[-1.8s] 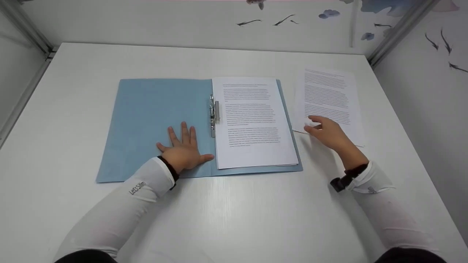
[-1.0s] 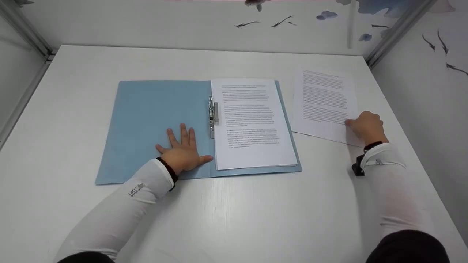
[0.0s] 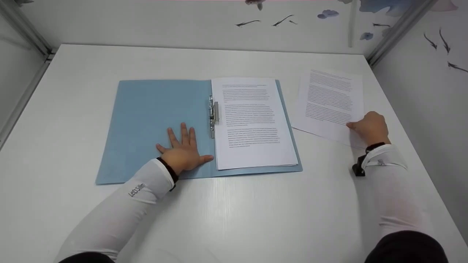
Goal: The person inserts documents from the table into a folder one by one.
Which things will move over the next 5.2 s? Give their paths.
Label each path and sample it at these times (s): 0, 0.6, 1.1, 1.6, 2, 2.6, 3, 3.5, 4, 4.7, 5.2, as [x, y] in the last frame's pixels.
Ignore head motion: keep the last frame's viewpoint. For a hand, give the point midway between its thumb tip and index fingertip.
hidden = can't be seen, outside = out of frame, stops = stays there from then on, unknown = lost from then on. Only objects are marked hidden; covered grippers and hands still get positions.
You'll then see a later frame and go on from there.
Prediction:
printed paper sheet: [330, 105] [330, 106] [333, 102] [321, 96] [312, 91] [271, 104] [258, 116] [254, 119] stops
right hand: [357, 127] [364, 125] [368, 122] unknown

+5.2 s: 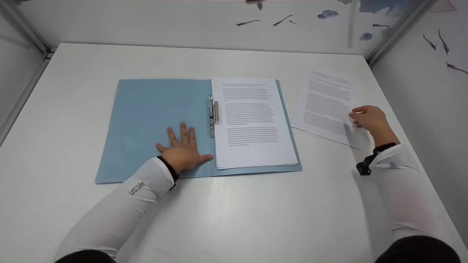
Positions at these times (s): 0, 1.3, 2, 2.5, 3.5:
printed paper sheet: [328, 107] [328, 107] [327, 109] [332, 100] [282, 98]
right hand: [352, 114] [358, 127] [361, 125] [369, 119] [321, 115]

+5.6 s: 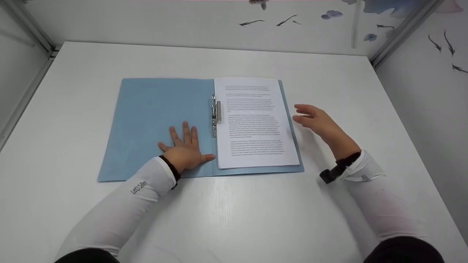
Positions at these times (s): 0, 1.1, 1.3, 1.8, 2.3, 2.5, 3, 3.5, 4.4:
right hand: [297, 113] [259, 121] [256, 127] [252, 128] [242, 112] [236, 105] [224, 95] [217, 96] [215, 98]

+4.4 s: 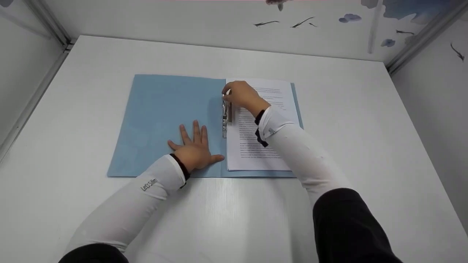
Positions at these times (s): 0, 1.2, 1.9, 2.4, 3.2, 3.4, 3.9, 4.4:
right hand: [226, 98] [226, 103] [228, 119] [225, 122] [233, 113] [235, 114] [236, 119] [234, 121]

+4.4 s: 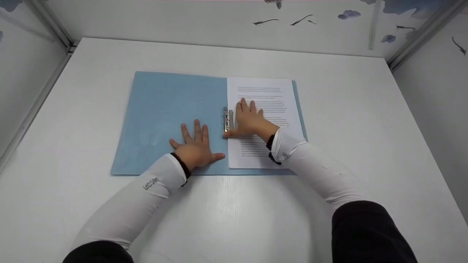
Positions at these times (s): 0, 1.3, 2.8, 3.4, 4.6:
right hand: [234, 119] [237, 120] [279, 148] [279, 148] unknown

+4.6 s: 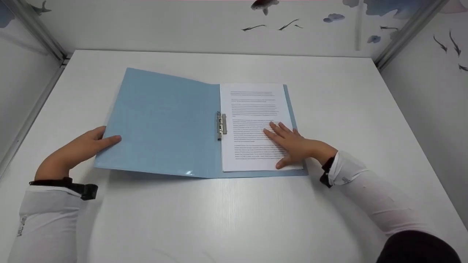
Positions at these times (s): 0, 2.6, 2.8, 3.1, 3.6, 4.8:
light blue folder: [205, 127] [256, 125] [256, 126] [257, 126] [252, 115] hidden
left hand: [123, 133] [238, 156] [239, 157] [239, 158] [237, 148] unknown

